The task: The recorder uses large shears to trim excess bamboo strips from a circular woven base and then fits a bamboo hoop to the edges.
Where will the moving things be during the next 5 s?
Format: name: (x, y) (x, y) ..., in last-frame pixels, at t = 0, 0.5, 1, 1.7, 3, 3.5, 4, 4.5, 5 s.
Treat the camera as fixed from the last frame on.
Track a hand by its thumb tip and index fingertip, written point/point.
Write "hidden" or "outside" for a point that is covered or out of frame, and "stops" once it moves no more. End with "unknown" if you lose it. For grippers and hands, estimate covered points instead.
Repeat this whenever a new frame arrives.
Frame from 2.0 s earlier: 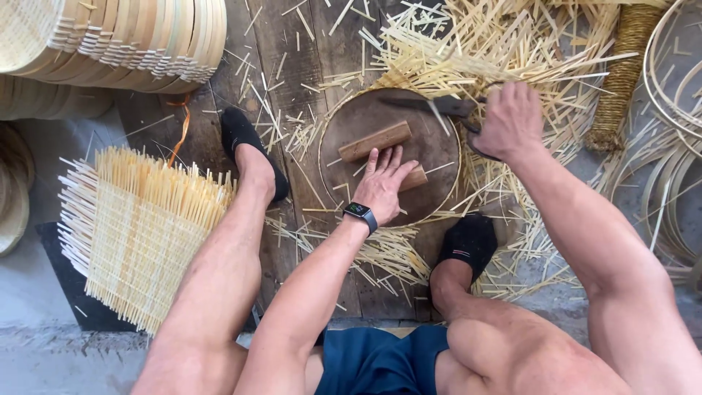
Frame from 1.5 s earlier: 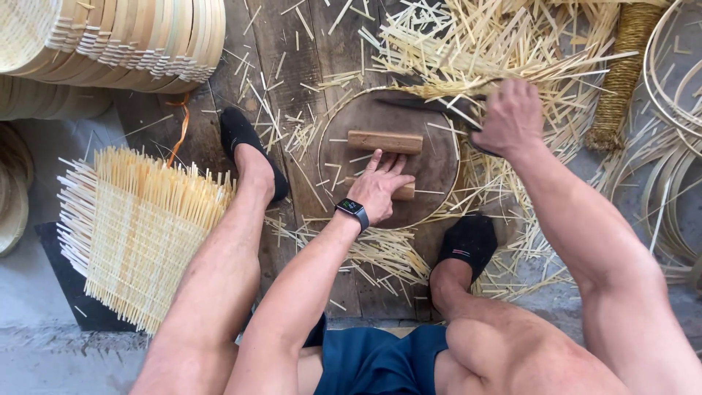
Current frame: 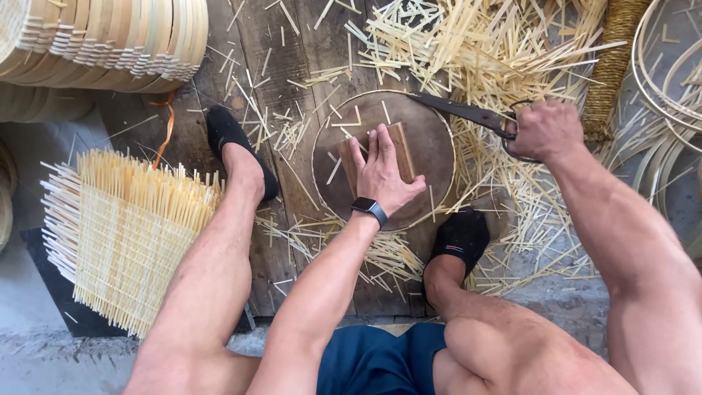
large black shears: (483, 117) (509, 88) (533, 94) stops
round wooden mold with two handles: (384, 160) (386, 161) (391, 165) (388, 160) (389, 140) (371, 129) (418, 150) (456, 202) (361, 161)
round woven bamboo tray: (384, 160) (385, 161) (391, 164) (387, 161) (391, 135) (372, 122) (419, 110) (318, 107) (367, 132)
left hand: (422, 180)/(376, 124) (417, 187)/(385, 123) (410, 94)/(400, 90) (323, 132)/(318, 135) (369, 196)/(373, 197) (344, 180)/(332, 153) (382, 145)/(367, 105) (228, 94)/(243, 116) (287, 86)/(300, 95)
right hand: (506, 132)/(530, 131) (519, 114)/(544, 125) (455, 156)/(465, 152) (448, 176)/(461, 168) (442, 183)/(437, 178) (432, 164)/(452, 140) (415, 145)/(413, 129) (479, 204)/(465, 184) (451, 200)/(440, 189)

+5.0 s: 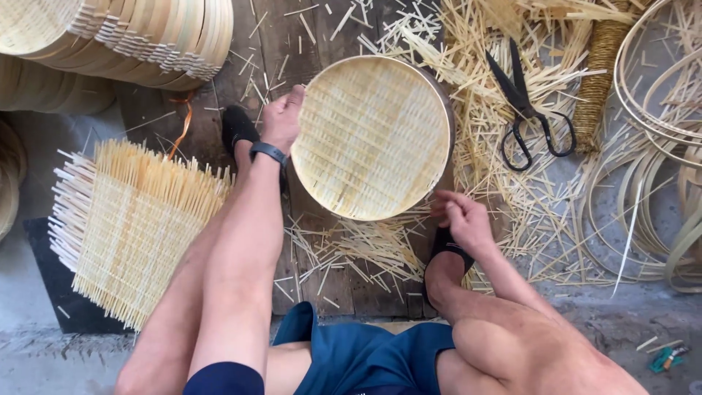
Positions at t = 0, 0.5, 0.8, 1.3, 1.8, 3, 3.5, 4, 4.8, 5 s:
round woven bamboo tray: (371, 137) (379, 122) (341, 49) (1, 50) hidden hidden hidden hidden hidden hidden
square woven bamboo mat: (145, 230) (145, 230) (145, 230) (145, 230) (145, 230) (322, 157) (394, 136) (402, 126) (408, 175) (408, 175)
thin bamboo hoop: hidden hidden hidden hidden hidden hidden hidden hidden (509, 15) (451, 36)
left hand: (298, 88)/(309, 99) (403, 201)/(415, 181) (292, 134)/(299, 122) (61, 29)/(65, 29) unknown
right hand: (448, 205)/(438, 195) (436, 215)/(432, 210) (437, 216)/(434, 213) (439, 218)/(434, 215) (438, 218)/(434, 216) (474, 179)/(462, 173) (469, 139)/(468, 127) (558, 114)/(569, 105) (515, 141)/(507, 134) (485, 162)/(501, 125)

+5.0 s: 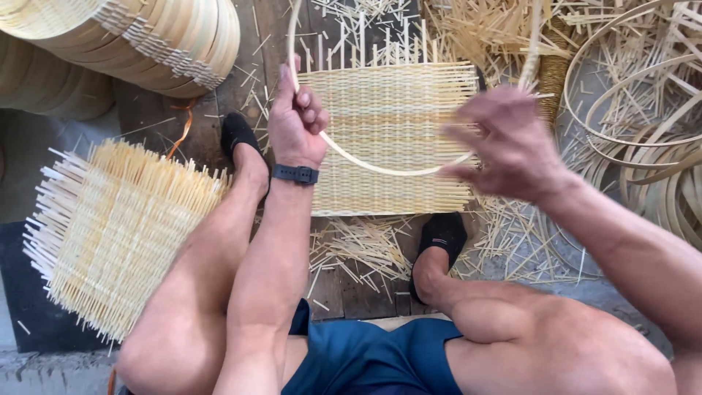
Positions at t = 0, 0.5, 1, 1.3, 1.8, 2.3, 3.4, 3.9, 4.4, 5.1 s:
thin bamboo hoop: (415, 60) (356, 73) (356, 56) (452, 109) (435, 139) (414, 190) (359, 115) (364, 140) (365, 148) (370, 148)
red plastic string: (580, 58) (554, 44) hidden hidden hidden hidden hidden hidden hidden hidden
left hand: (278, 72)/(296, 59) (242, 98)/(257, 84) (256, 112)/(272, 101) (279, 97)/(293, 84) (325, 94)/(343, 110) (273, 94)/(309, 152) (254, 100)/(268, 113) (291, 149)/(288, 145) (301, 156)/(295, 154) (307, 158)/(300, 156)
right hand: (448, 153)/(459, 121) (645, 12)/(632, 16) (537, 41)/(535, 0) (494, 23)/(474, 32) (355, 100)/(421, 43) (317, 133)/(352, 124) (448, 100)/(440, 83) (431, 139)/(428, 120) (428, 141)/(432, 133) (431, 145)/(438, 138)

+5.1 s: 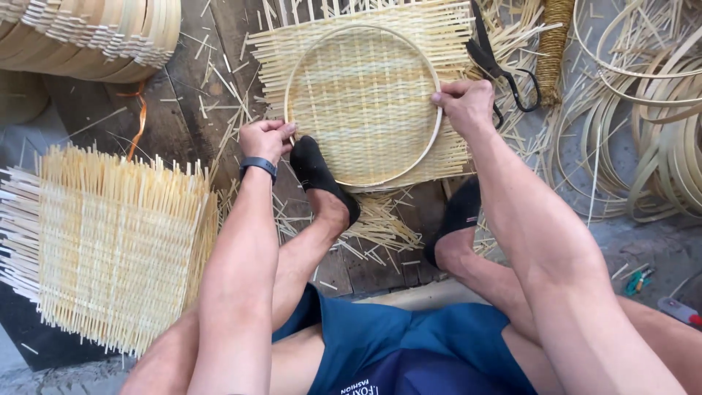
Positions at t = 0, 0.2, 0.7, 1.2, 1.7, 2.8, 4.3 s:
square woven bamboo mat: (364, 101) (364, 101) (361, 78) (350, 65) (354, 71) (348, 108) (382, 97)
thin bamboo hoop: (363, 104) (366, 101) (366, 102) (360, 108) (362, 111) (369, 123) (373, 106)
left hand: (292, 123)/(285, 122) (292, 121)/(286, 121) (346, 34)/(343, 22) (345, 37)/(343, 37) (340, 30)/(332, 45) (278, 85)/(293, 113) (265, 95)/(292, 96)
right hand: (434, 93)/(442, 83) (436, 95)/(443, 85) (340, 190)/(339, 143) (360, 65)/(351, 46) (369, 21)/(382, 29) (279, 74)/(312, 70) (472, 73)/(451, 79)

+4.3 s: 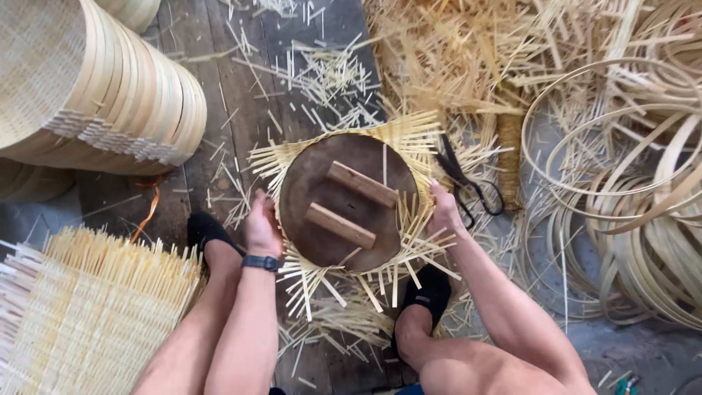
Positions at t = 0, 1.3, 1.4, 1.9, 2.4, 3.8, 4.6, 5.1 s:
large black shears: (457, 176) (405, 202) (410, 200) (407, 194) (402, 199) (406, 196) (388, 193) (394, 196)
round wooden mold with two handles: (349, 202) (330, 225) (330, 224) (328, 230) (327, 234) (328, 234) (331, 240) (329, 240)
square woven bamboo mat: (351, 206) (330, 227) (330, 226) (326, 232) (325, 236) stops
thin bamboo hoop: (351, 204) (330, 227) (330, 226) (328, 232) (327, 236) (328, 234) (331, 240) (329, 240)
left hand: (257, 191)/(281, 192) (354, 238)/(299, 197) (354, 242)/(302, 198) (346, 258)/(315, 197) (345, 271)/(335, 203) (360, 238)/(313, 205) (356, 264)/(335, 209) (339, 268)/(353, 223)
right hand: (434, 182)/(418, 185) (419, 208)/(439, 214) (425, 207)/(442, 211) (423, 203)/(442, 197) (418, 208)/(437, 202) (423, 202)/(439, 203) (412, 199)/(420, 198) (415, 203)/(428, 202)

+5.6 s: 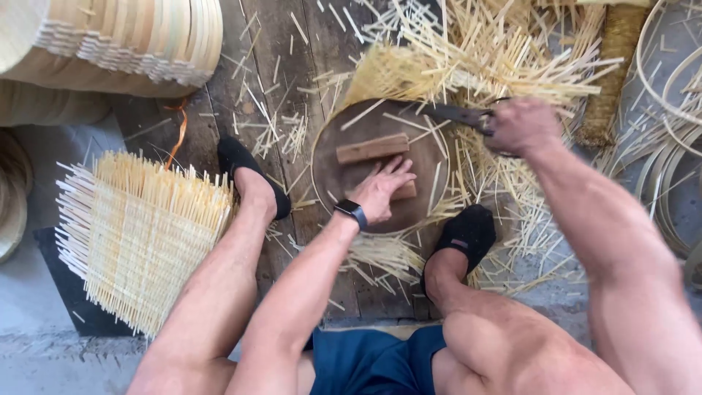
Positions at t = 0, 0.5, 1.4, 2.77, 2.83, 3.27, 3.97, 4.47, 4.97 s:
large black shears: (466, 116) (459, 119) (427, 108) (521, 85) (563, 62) (551, 174) (685, 7) (537, 117) (537, 117)
round wooden mold with two handles: (381, 166) (381, 167) (380, 161) (384, 167) (387, 166) (382, 171) (378, 174) (394, 170) (394, 170)
square woven bamboo mat: (381, 165) (381, 167) (380, 161) (384, 167) (387, 165) (382, 170) (379, 173) (397, 170) (392, 169)
thin bamboo hoop: (381, 166) (381, 167) (380, 161) (384, 167) (387, 165) (382, 170) (379, 173) (397, 170) (392, 169)
bunch of bamboo offcuts: (472, 68) (472, 68) (472, 68) (478, 47) (491, 45) (512, 63) hidden hidden hidden
left hand: (384, 201)/(413, 171) (382, 207)/(413, 189) (422, 168)/(361, 138) (387, 222)/(412, 160) (388, 220)/(413, 161) (396, 210)/(410, 158) (398, 196)/(405, 156) (423, 104)/(414, 102) (393, 90)/(384, 86)
right hand: (496, 120)/(513, 122) (494, 125)/(508, 130) (471, 120)/(485, 97) (536, 105)/(555, 118) (565, 91)/(581, 106) (569, 182)/(604, 180) (629, 28)/(629, 49) (465, 165)/(471, 161) (451, 167)/(463, 165)

